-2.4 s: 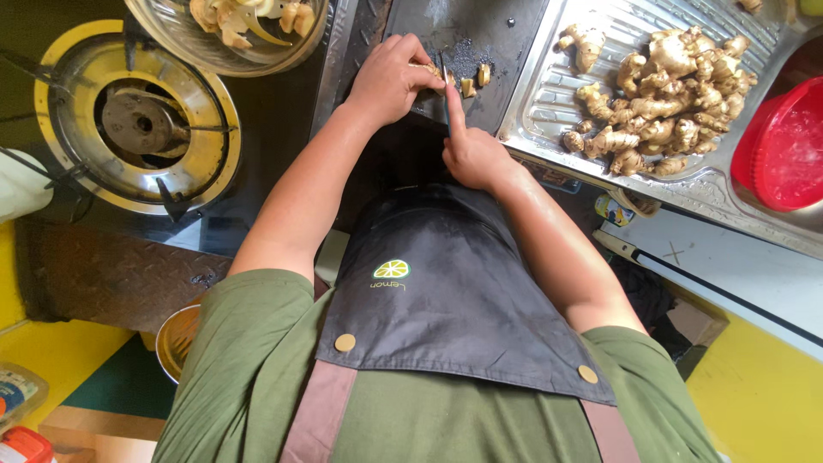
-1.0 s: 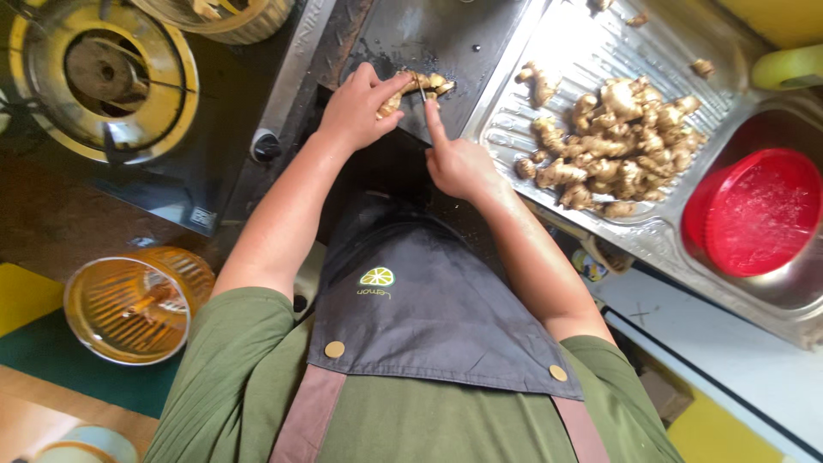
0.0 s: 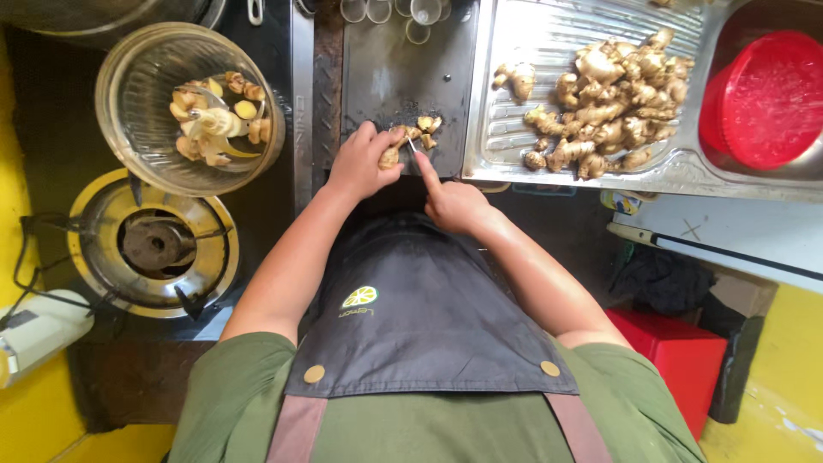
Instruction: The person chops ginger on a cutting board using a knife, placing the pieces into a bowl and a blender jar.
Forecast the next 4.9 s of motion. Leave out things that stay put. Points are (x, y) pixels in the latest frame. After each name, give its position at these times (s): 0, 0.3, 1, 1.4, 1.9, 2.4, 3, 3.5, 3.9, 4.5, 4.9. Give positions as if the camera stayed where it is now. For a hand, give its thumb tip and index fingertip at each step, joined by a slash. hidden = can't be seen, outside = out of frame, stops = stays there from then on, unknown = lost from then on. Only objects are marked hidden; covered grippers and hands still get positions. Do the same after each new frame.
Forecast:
knife with blue handle: (413, 149) (417, 155) (417, 137) (412, 132) (418, 143) (433, 162) (417, 144) (409, 127) (425, 141) (443, 149) (422, 147)
left hand: (399, 169)/(399, 134) (399, 167)/(401, 133) (408, 157)/(403, 124) (410, 156)/(405, 128) (409, 155)/(405, 131) (406, 158)/(399, 129) (410, 151)/(403, 130) (410, 145)/(401, 129) (399, 154)/(396, 131) stops
right hand: (429, 200)/(424, 147) (437, 203)/(427, 150) (440, 191)/(426, 137) (440, 188)/(427, 135) (441, 195)/(430, 143) (450, 190)/(435, 141) (442, 195)/(430, 144) (434, 185)/(425, 136) (441, 173)/(431, 126) (458, 180)/(448, 132) (446, 190)/(431, 140)

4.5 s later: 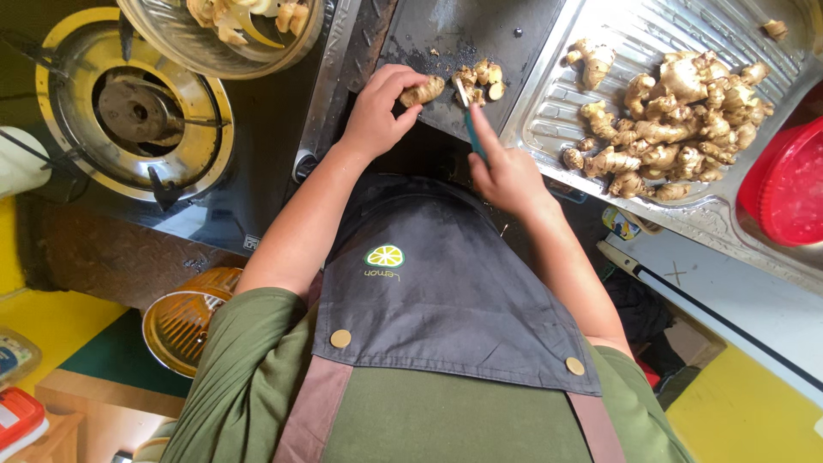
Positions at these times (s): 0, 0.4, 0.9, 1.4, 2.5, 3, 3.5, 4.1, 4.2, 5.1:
knife with blue handle: (469, 118) (446, 109) (444, 117) (433, 88) (445, 102) (441, 94) (441, 102) (437, 93) (433, 92) (435, 101)
left hand: (417, 107)/(420, 85) (422, 112)/(430, 84) (426, 111)/(427, 90) (427, 108)/(426, 85) (427, 103)/(432, 80) (428, 107)/(432, 91) (420, 87)/(419, 69) (425, 103)/(417, 79) (423, 101)/(420, 81) (423, 102)/(417, 90)
right hand: (475, 158)/(480, 101) (458, 166)/(459, 105) (453, 167)/(456, 107) (446, 158)/(450, 98) (458, 163)/(461, 101) (450, 162)/(453, 99) (449, 165)/(453, 108) (454, 156)/(450, 96) (454, 157)/(447, 94) (458, 158)/(447, 102)

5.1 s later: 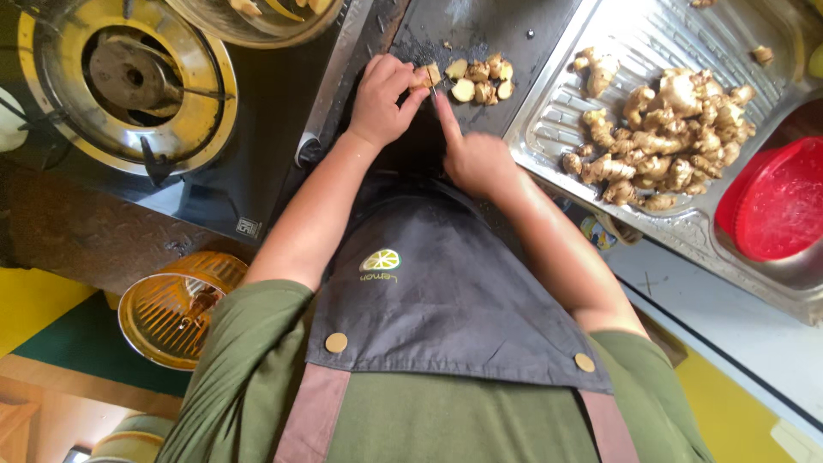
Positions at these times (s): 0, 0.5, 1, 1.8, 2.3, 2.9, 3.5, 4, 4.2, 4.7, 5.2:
knife with blue handle: (435, 93) (458, 111) (437, 87) (433, 82) (455, 100) (442, 87) (447, 106) (625, 210) (657, 299) (560, 184) (435, 110)
left hand: (424, 91)/(420, 79) (419, 89)/(422, 66) (423, 89)/(422, 75) (426, 88)/(424, 72) (421, 84)/(430, 69) (423, 80)/(420, 72) (417, 72)/(411, 68) (449, 65)/(459, 39) (445, 64)/(446, 49) (402, 104)/(399, 83) (404, 102)/(396, 83)
right hand: (452, 153)/(447, 95) (465, 148)/(463, 89) (448, 156)/(448, 93) (447, 152)/(448, 91) (464, 146)/(468, 81) (466, 148)/(454, 92) (458, 148)/(456, 90) (597, 280)/(582, 255) (644, 420)/(619, 372) (527, 222)/(518, 199) (454, 158)/(442, 104)

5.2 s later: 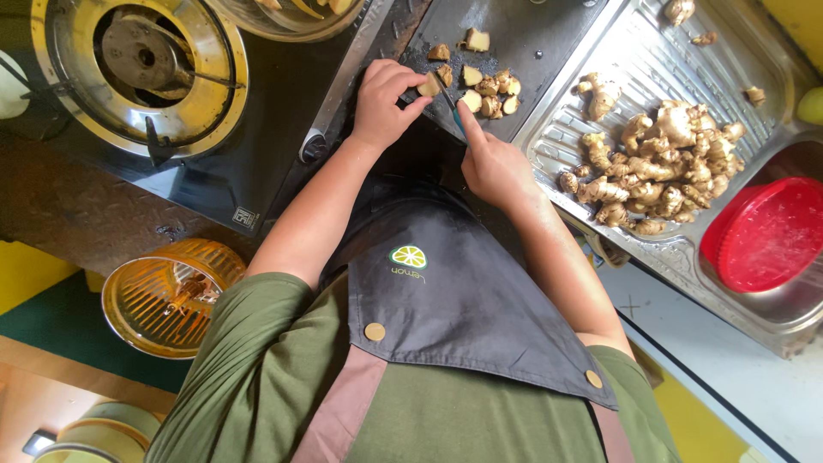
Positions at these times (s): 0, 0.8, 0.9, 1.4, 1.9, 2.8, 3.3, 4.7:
knife with blue handle: (454, 111) (451, 128) (467, 136) (529, 45) (503, 69) stops
handful of chopped ginger pieces: (490, 93) (490, 93) (490, 93) (490, 93) (492, 97) (497, 104) (426, 106) (325, 131)
left hand: (426, 99)/(421, 79) (423, 96)/(423, 73) (423, 95)/(424, 65) (439, 110)/(447, 61) (507, 102)/(522, 84) (511, 120)/(510, 100) (246, 80)/(235, 26) (306, 157)/(329, 138)
right hand: (471, 157)/(465, 103) (467, 170)/(463, 110) (486, 170)/(479, 109) (530, 117)/(539, 61) (506, 191)/(503, 178) (494, 154)/(492, 124) (443, 156)/(437, 136) (434, 179)/(417, 163)

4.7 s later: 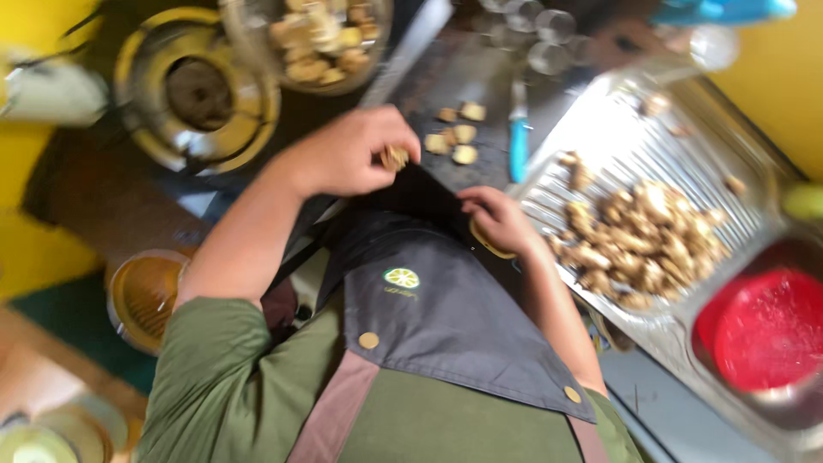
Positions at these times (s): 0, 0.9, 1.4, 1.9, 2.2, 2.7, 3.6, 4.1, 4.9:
handful of chopped ginger pieces: (395, 157) (469, 147) (459, 149) (288, 41) (440, 132) (444, 132) (370, 66) outside outside
squarish ginger chunk: (472, 112) (472, 112) (472, 112) (472, 112) (472, 112) (472, 112) (472, 112) (472, 112) (433, 95)
left hand: (385, 169)/(407, 155) (461, 174)/(483, 151) (464, 158)/(479, 148) (310, 60)/(309, 27) (347, 71)/(347, 55) (432, 142)/(467, 118) (364, 79)/(378, 54) outside (457, 140)/(466, 132)
right hand: (476, 211)/(461, 196) (467, 206)/(459, 192) (465, 207)/(457, 193) (461, 203)/(453, 190) stops

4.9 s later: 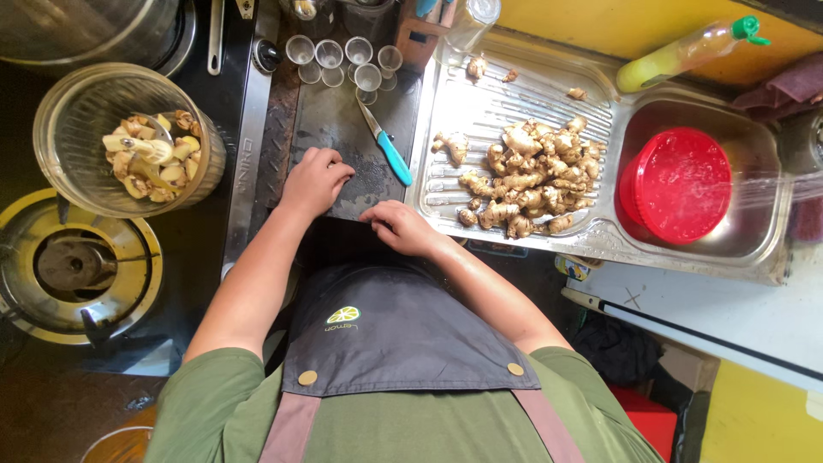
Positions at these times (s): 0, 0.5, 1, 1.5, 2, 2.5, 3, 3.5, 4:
knife with blue handle: (385, 141) (385, 141) (385, 141) (385, 141) (385, 141) (385, 141) (385, 141) (385, 141) (332, 133)
knobby branched ginger root: (451, 145) (451, 145) (451, 145) (451, 145) (449, 148) (393, 189) (331, 186) (310, 183) (300, 174)
squarish ginger chunk: (284, 161) (239, 169) hidden hidden hidden hidden hidden hidden hidden
left hand: (348, 181)/(351, 171) (245, 182)/(232, 163) (229, 179)/(215, 150) (400, 196)/(412, 176) (456, 143)/(462, 133) (397, 199)/(402, 173) (334, 195)/(334, 168) (311, 193)/(309, 166) (300, 182)/(293, 163)
right hand: (377, 228)/(364, 219) (374, 236)/(362, 228) (351, 249)/(342, 241) (401, 299)/(394, 297) (677, 414)/(589, 399) (628, 405)/(564, 389) (522, 412)/(475, 386) (471, 455)/(448, 419) (355, 180)/(355, 161)

